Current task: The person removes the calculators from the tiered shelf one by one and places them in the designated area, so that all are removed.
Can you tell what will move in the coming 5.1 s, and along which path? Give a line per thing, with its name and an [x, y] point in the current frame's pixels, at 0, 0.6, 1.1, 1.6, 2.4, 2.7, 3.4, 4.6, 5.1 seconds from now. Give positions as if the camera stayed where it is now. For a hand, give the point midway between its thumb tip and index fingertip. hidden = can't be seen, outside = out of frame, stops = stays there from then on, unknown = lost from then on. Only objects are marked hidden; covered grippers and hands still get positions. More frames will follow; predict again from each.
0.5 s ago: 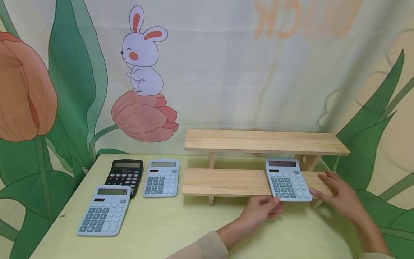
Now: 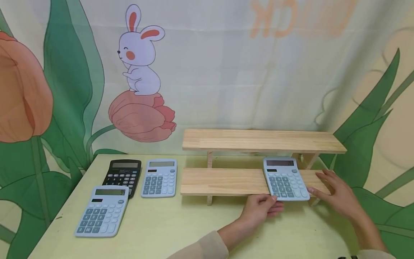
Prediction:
light blue calculator: [285, 179] [281, 188] [281, 188] [280, 191] [253, 195] [241, 195] [204, 181] [158, 194] [157, 202]
left hand: [272, 193] [266, 203] [264, 193] [264, 193] [237, 193] [226, 193] [193, 183] [151, 194] [150, 202]

